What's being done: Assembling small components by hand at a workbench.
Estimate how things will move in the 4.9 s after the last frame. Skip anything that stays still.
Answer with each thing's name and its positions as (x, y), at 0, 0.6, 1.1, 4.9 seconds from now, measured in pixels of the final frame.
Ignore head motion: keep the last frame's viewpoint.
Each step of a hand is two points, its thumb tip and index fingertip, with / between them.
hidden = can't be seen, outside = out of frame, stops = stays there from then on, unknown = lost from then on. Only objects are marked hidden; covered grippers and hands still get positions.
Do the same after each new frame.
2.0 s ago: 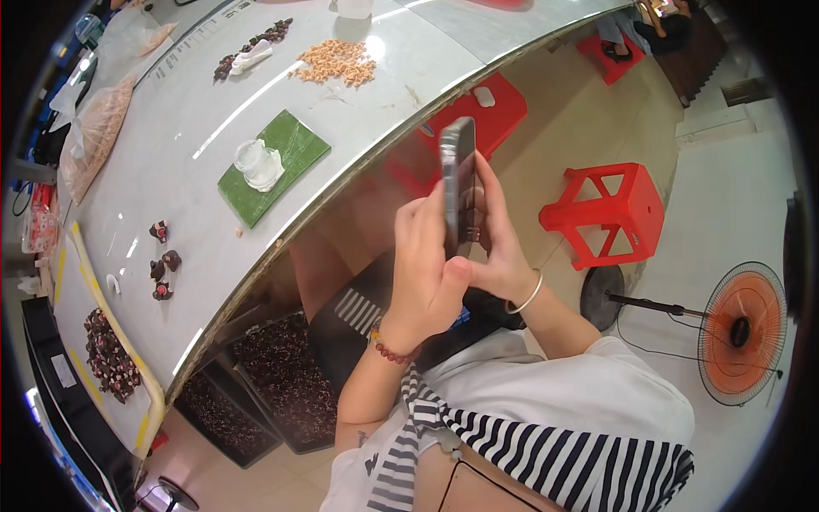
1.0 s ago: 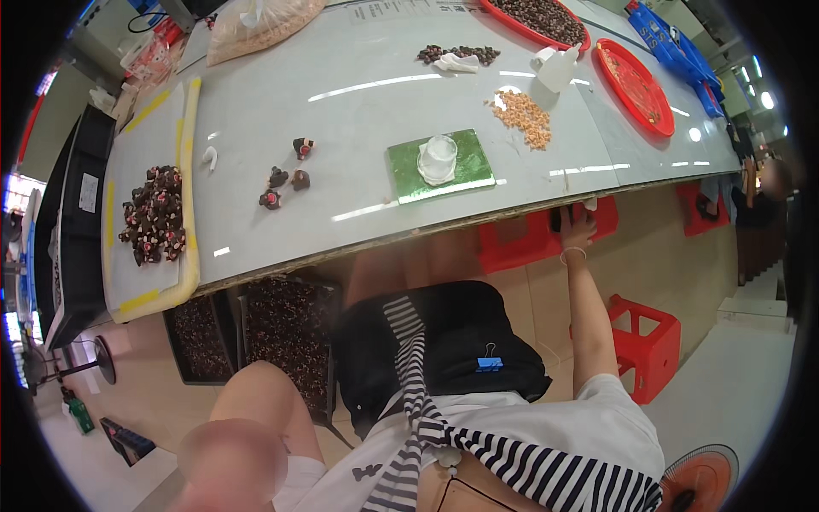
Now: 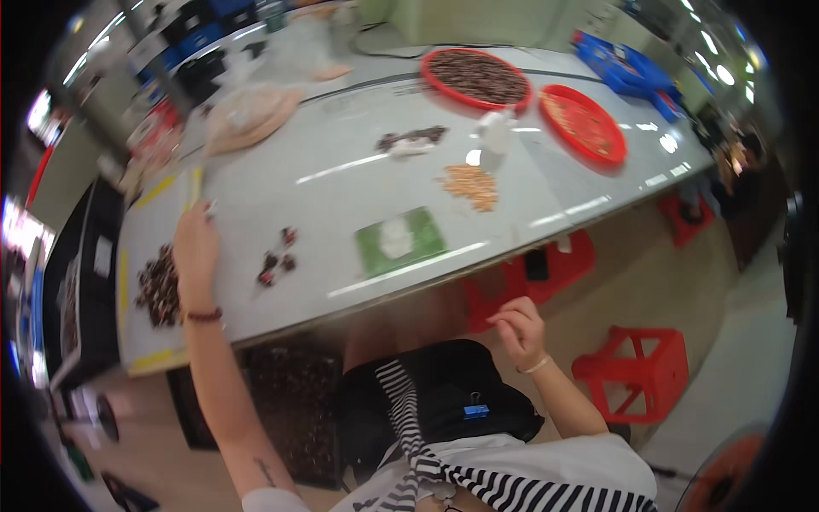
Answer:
small white tissue scrap: (211, 209) (264, 207) (420, 339) hidden
left hand: (206, 221)/(207, 206) (261, 217)/(260, 215) (411, 349)/(408, 339) (327, 422)/(324, 421)
right hand: (503, 323)/(499, 321) (500, 330)/(494, 324) (434, 341)/(429, 323) (517, 353)/(516, 357)

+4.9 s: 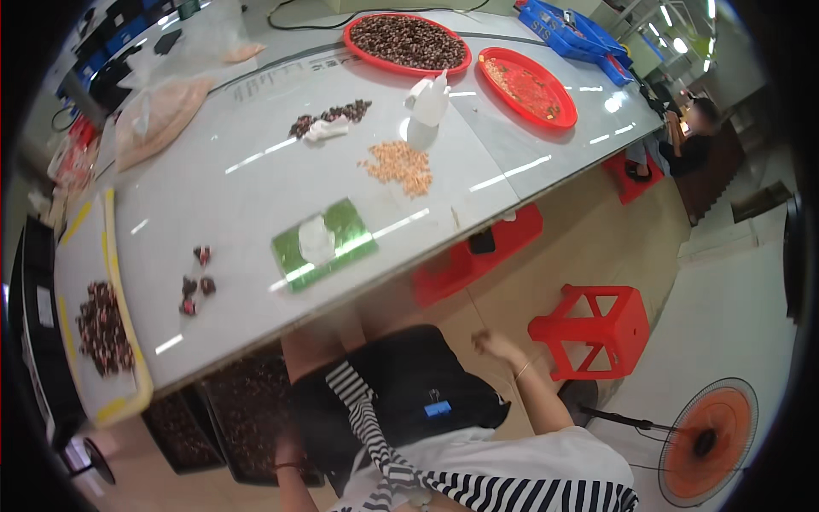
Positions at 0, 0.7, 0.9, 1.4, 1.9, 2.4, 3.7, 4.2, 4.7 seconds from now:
handful of brown toy figurines: (197, 283) (197, 283) (197, 283) (219, 294) (191, 316) (189, 330) (207, 327) hidden hidden
left hand: (299, 424)/(297, 423) (263, 340)/(258, 329) (267, 379)/(266, 365) (238, 286)/(231, 277) (171, 291)/(185, 293) (170, 303)/(173, 293) (183, 303)/(193, 298) outside unknown
right hand: (479, 334)/(479, 337) (420, 293)/(420, 292) (440, 297)/(437, 294) (548, 271)/(542, 258) (409, 289)/(402, 283) (369, 314)/(350, 304) (403, 275)/(387, 263) (470, 208)/(467, 198) (470, 195)/(468, 185)

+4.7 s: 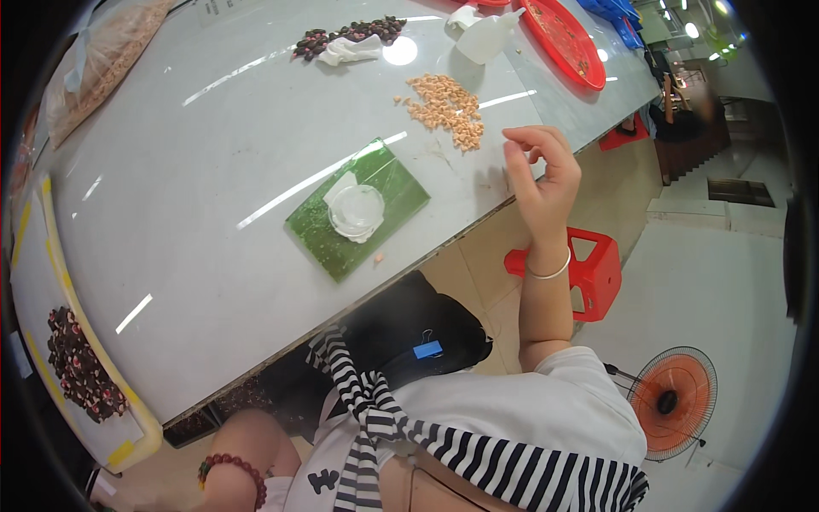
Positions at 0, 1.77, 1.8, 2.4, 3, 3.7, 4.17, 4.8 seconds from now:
handful of brown toy figurines: hidden (196, 346) (196, 346) (194, 345) (196, 355) (216, 339) (217, 342) (221, 353)
white plastic glue bottle: (486, 38) (430, 177) (429, 177) (430, 173) (504, 45) (488, 52) stops
right hand: (513, 148)/(513, 135) (470, 166)/(422, 148) (470, 166)/(423, 148) (483, 154)/(434, 136) (507, 53)/(507, 36) (488, 149)/(494, 146) stops

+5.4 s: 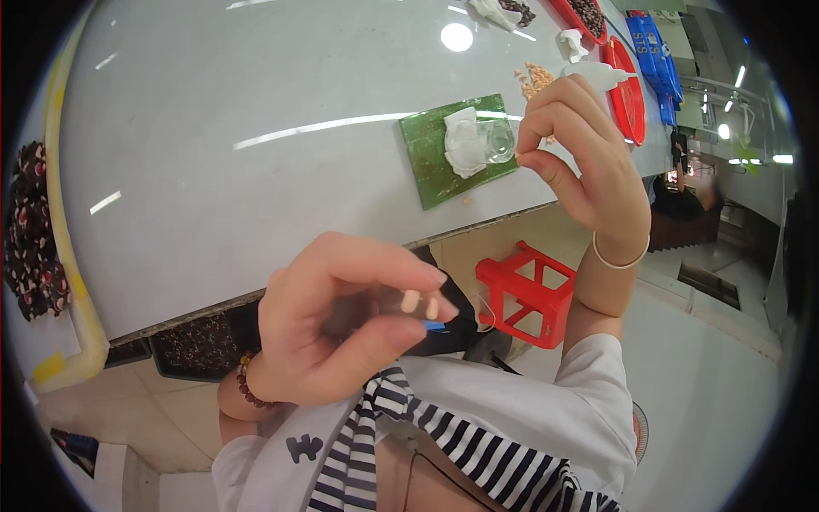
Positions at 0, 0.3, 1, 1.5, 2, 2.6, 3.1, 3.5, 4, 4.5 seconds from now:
handful of brown toy figurines: (365, 310) (374, 317) (403, 314) (401, 310) (399, 306) (374, 317) (420, 317) (418, 317) (382, 305) (378, 305)
brown toy figurine: (409, 302) (432, 302) (464, 286) (469, 290) (444, 312) (415, 322) (470, 312) (474, 314) (434, 302) (451, 283)
tiny peach plastic part: (516, 156) (513, 156) (500, 294) (492, 293) hidden hidden hidden hidden hidden hidden
left hand: (410, 326)/(410, 266) (429, 329)/(417, 269) (459, 311)/(451, 262) (457, 311)/(470, 274) (438, 338)/(454, 287) (415, 325)/(431, 301) (457, 316)/(466, 301) (478, 322)/(460, 316) (451, 333)/(458, 281) (450, 316)/(466, 242)
right hand: (527, 157)/(539, 147) (528, 154)/(537, 145) (497, 293)/(503, 280) (478, 293)/(500, 283) (585, 76)/(584, 67) (556, 56)/(548, 46) (480, 305)/(487, 296) (497, 294)/(505, 288) (523, 159)/(528, 149) (520, 161)/(525, 150)

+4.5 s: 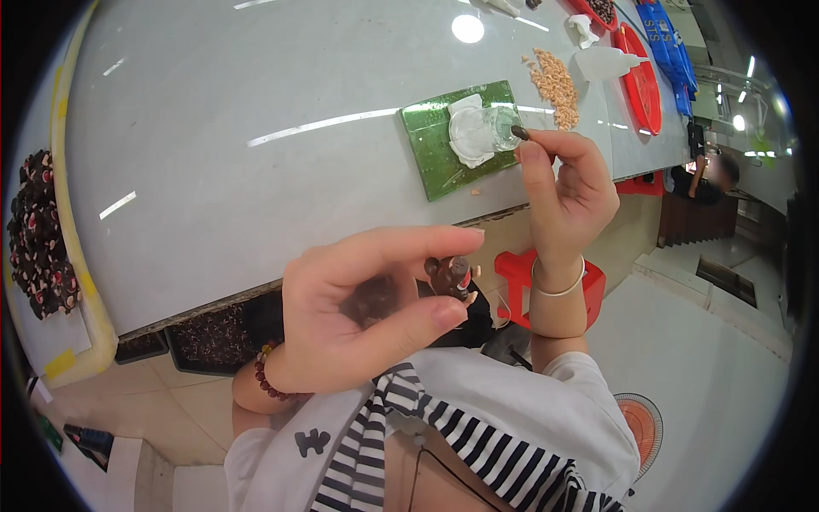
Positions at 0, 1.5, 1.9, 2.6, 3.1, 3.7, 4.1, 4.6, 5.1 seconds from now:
handful of brown toy figurines: (374, 300) hidden (44, 343) (399, 342) (396, 341) (392, 340) (389, 339) (384, 301) (441, 288)
tiny peach plastic part: hidden hidden hidden (556, 134) (471, 276) (499, 190) (513, 141) (538, 246) (481, 301)
left hand: (450, 311)/(465, 234) (414, 344)/(408, 288) (37, 282)/(26, 286) (411, 285)/(436, 300) (465, 283)/(473, 263) (442, 294)/(463, 265) (397, 399)/(425, 327) (380, 323)/(425, 280) (401, 263)/(454, 267)
right hand: (528, 149)/(532, 137) (510, 278)/(514, 279) (585, 147)/(589, 138) (570, 144)/(573, 136) (478, 273)/(489, 265) (535, 202)/(549, 190) (536, 144)/(539, 131) (537, 244)/(549, 229) (472, 301)/(491, 291)

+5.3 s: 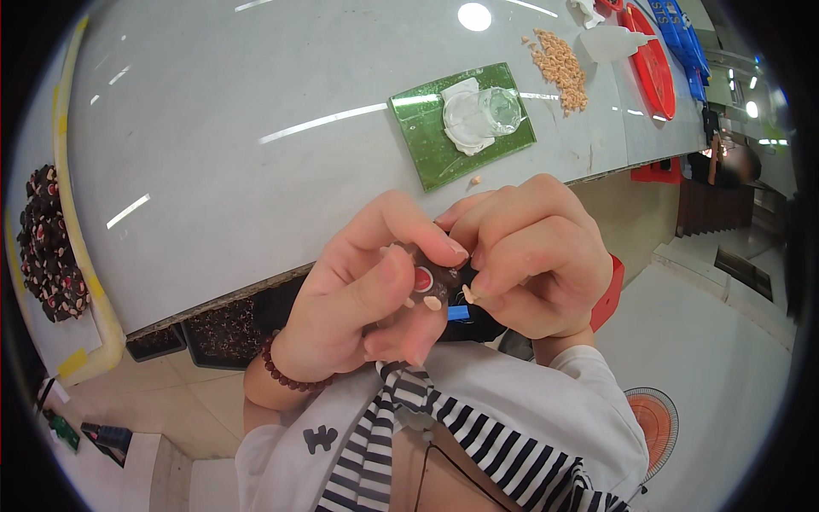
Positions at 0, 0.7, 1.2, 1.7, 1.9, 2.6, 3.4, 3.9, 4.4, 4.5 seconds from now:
handful of brown toy figurines: (431, 282) (437, 278) (403, 325) (399, 303) (400, 316) (396, 302) (466, 309) (455, 298) (427, 295) (438, 292)
small brown plastic part: hidden hidden hidden hidden hidden outside (474, 298) (475, 293) (516, 251) (572, 144)
left hand: (386, 252)/(448, 257) (401, 258)/(460, 261) (421, 334)/(437, 327) (403, 318)/(430, 311) (407, 327)/(433, 320) (412, 315)/(427, 307) (459, 297)/(477, 301) (472, 308)/(459, 290) (468, 307)/(461, 282) (461, 302)/(468, 277)
right hand: (463, 284)/(476, 280) (465, 274)/(481, 266) outside outside outside outside (481, 284)/(482, 285) (481, 285)/(482, 281) (514, 238)/(522, 227) (557, 168)/(565, 156)

